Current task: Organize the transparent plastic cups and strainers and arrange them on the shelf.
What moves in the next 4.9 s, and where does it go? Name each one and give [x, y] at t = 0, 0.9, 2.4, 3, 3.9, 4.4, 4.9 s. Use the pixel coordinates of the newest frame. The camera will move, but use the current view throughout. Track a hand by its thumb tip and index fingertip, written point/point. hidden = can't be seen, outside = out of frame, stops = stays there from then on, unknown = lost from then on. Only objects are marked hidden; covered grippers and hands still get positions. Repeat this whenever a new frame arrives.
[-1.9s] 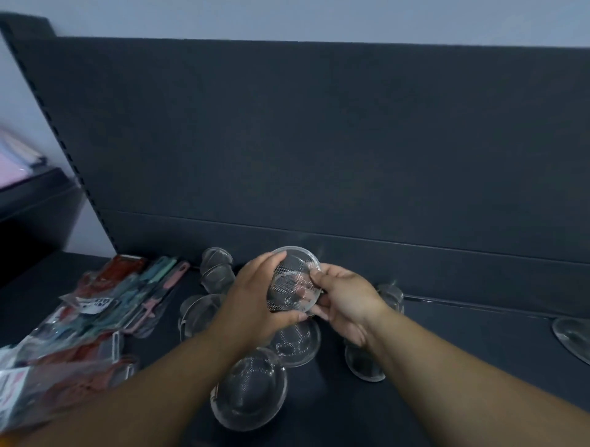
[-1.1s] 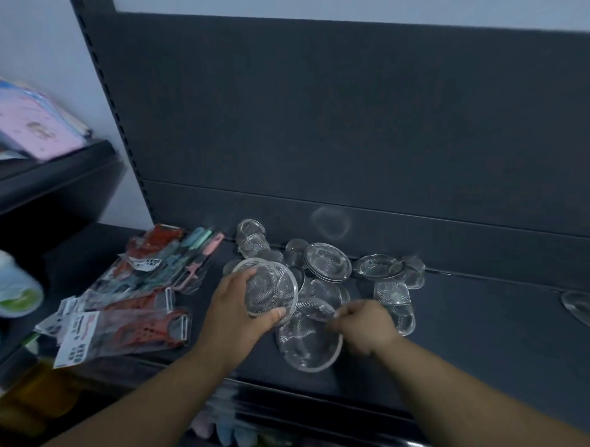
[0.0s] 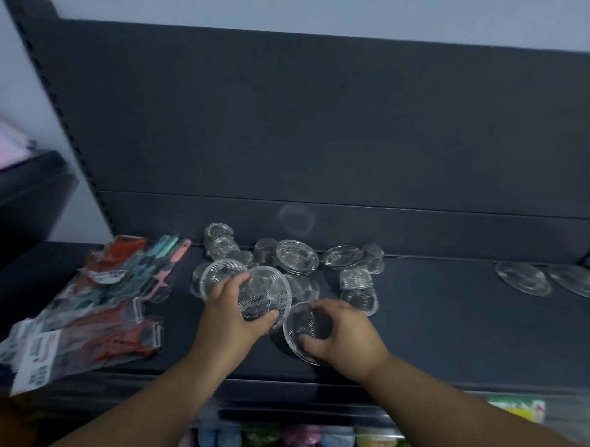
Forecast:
wide mesh sink strainer: [264, 297] outside outside outside hidden hidden hidden
wide mesh sink strainer: [311, 332] outside outside outside stops
wide mesh sink strainer: [222, 278] [222, 278] [222, 278] [222, 278] [222, 278] [222, 278] [234, 289]
wide mesh sink strainer: [301, 288] [301, 288] [301, 288] [301, 288] [301, 288] [301, 288] [288, 301]
left hand: [277, 312]/[251, 268] outside outside/[578, 283] [574, 317]/[530, 285] [291, 386]/[243, 346] [239, 322]/[196, 297] [212, 283]/[215, 274]
right hand: [299, 336]/[304, 301] outside outside outside [353, 365]/[337, 316] [302, 312]/[294, 278] [279, 310]/[281, 279]

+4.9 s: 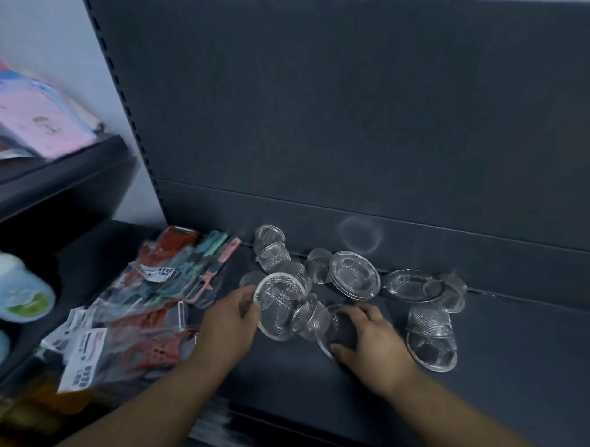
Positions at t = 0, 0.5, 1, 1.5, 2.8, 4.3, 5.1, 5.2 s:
wide mesh sink strainer: [280, 306] [278, 291] [293, 322] [303, 325] outside outside outside outside
wide mesh sink strainer: [340, 332] [361, 316] [358, 335] [365, 344] outside outside outside outside
left hand: [258, 301]/[262, 289] [262, 299]/[272, 285] [296, 321]/[296, 284] [306, 332]/[307, 287] outside outside outside outside
right hand: [330, 344]/[335, 305] [353, 331]/[364, 293] [352, 350]/[361, 308] [359, 359]/[365, 314] outside outside outside outside

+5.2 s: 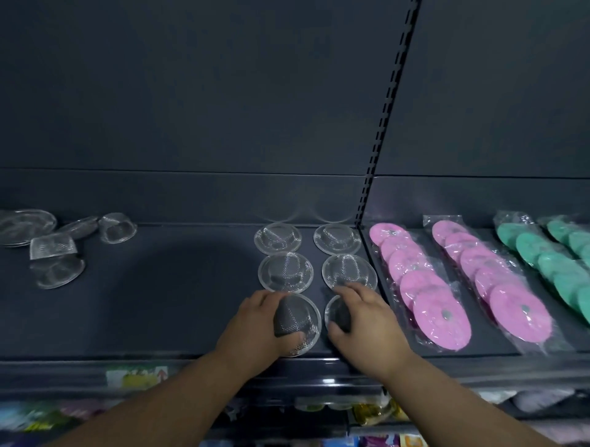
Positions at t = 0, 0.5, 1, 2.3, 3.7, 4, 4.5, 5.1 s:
wide mesh sink strainer: [294, 324] [280, 318] stops
wide mesh sink strainer: [348, 318] [362, 314] stops
wide mesh sink strainer: [25, 226] [25, 226] [25, 226] outside outside outside [2, 291] [163, 300]
wide mesh sink strainer: [25, 230] [25, 230] [25, 230] outside outside outside [44, 322] [202, 334]
left hand: [306, 331]/[291, 286] [76, 364]/[46, 331] outside outside outside outside outside [145, 310]/[152, 263]
right hand: [328, 321]/[332, 282] [146, 326]/[160, 286] outside outside outside outside outside/[45, 296] [165, 350]/[212, 296]

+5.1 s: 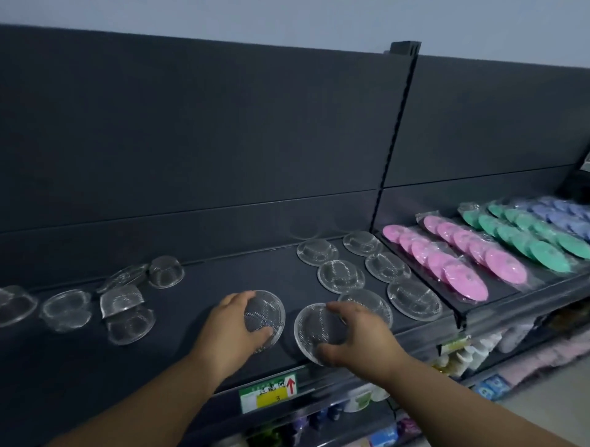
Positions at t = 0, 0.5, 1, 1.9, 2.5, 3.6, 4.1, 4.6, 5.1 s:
wide mesh sink strainer: [260, 320] [254, 282] [262, 299] [293, 292] [288, 287] stops
wide mesh sink strainer: [321, 333] [297, 265] [277, 263] stops
wide mesh sink strainer: [123, 277] [123, 277] [123, 277] [123, 277] [123, 277] [126, 278] [170, 261] [181, 351] [186, 338]
small mesh cup strainer: [67, 310] [67, 310] [67, 310] [67, 310] [67, 310] [60, 312] [71, 370] [92, 369] [109, 369]
left hand: [272, 324]/[257, 285] [263, 282]/[251, 255] [271, 293]/[255, 265] [304, 294]/[287, 266] [175, 337]/[148, 318] [64, 313]/[50, 284] [58, 351]/[40, 357] [94, 372]/[68, 344] [109, 374]/[89, 333]
right hand: [314, 346]/[325, 297] [292, 273]/[297, 240] [280, 268]/[277, 240] [318, 269]/[306, 258] [239, 304]/[227, 281] [140, 270]/[128, 267] [183, 262]/[178, 260] [205, 332]/[207, 330] [165, 346]/[178, 312]

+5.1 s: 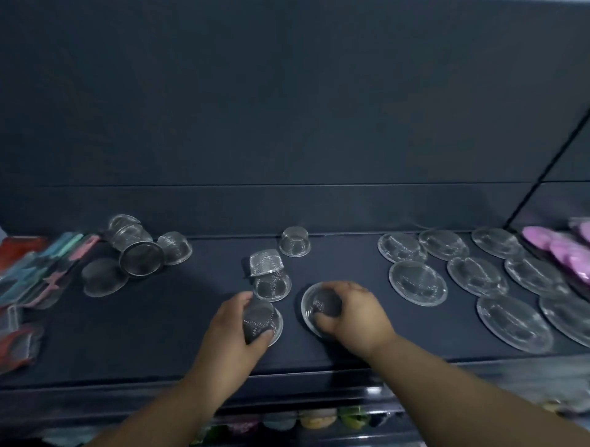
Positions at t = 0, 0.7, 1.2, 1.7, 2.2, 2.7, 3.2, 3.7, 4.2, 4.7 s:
wide mesh sink strainer: [325, 310] [434, 325] [440, 330] stops
small mesh cup strainer: [262, 323] [373, 310] [381, 316] [393, 330] [385, 331] stops
small mesh cup strainer: [265, 263] [265, 263] [265, 263] [265, 263] [265, 263] [260, 258] [275, 235] [358, 278] [367, 284] [361, 287]
small mesh cup strainer: [295, 241] [295, 241] [295, 241] [295, 241] [295, 241] [294, 243] [331, 240] [364, 242] [352, 251] [354, 249]
left hand: [271, 329]/[252, 288] [389, 317]/[365, 276] [401, 320]/[379, 285] [416, 337]/[396, 301] [275, 257]/[255, 233] [273, 258]/[259, 251] [286, 240]/[268, 224] [377, 287]/[352, 261] [376, 297]/[357, 263] [356, 289]/[336, 256]
right hand: [314, 314]/[320, 283] [430, 332]/[425, 298] [439, 339]/[425, 300] [429, 291]/[426, 277] [319, 266]/[322, 247] [291, 250]/[289, 222] [326, 241]/[330, 217] [368, 247]/[364, 219] [362, 256]/[351, 230] [359, 250]/[348, 221]

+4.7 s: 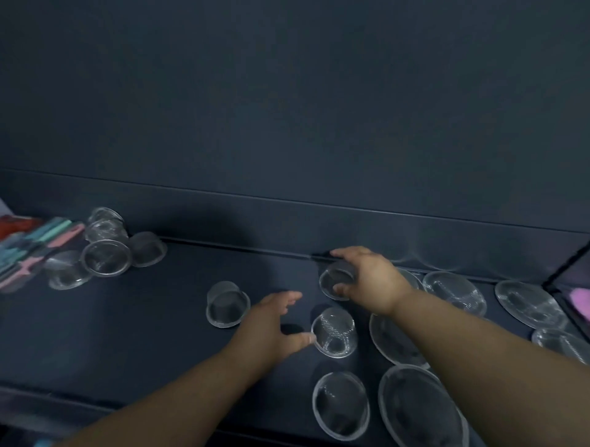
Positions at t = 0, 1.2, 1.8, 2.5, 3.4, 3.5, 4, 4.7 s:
small mesh cup strainer: [338, 280] [353, 282] stops
small mesh cup strainer: [227, 305] [200, 310] [247, 319] [275, 288] [279, 265] [273, 261] [206, 255] [206, 255]
small mesh cup strainer: [106, 257] [135, 290] [188, 287] [219, 295] [248, 263] stops
small mesh cup strainer: [67, 269] [67, 269] [67, 269] [67, 269] [67, 269] [67, 269] [72, 270] [109, 294]
small mesh cup strainer: [147, 249] [147, 249] [147, 249] [147, 249] [147, 249] [147, 249] [145, 249] [177, 293]
left hand: [315, 336]/[303, 290] [96, 297]/[101, 288] [160, 304]/[175, 294] [215, 308]/[225, 269] [248, 270]/[237, 230] [225, 267]/[215, 232] [75, 263]/[63, 225] [105, 299]/[104, 270]
right hand: [335, 287]/[330, 248] [173, 319]/[199, 281] [225, 323]/[249, 289] [260, 295]/[278, 261] [266, 268]/[281, 234] [255, 259]/[268, 230] [123, 257]/[139, 225] [143, 296]/[169, 264]

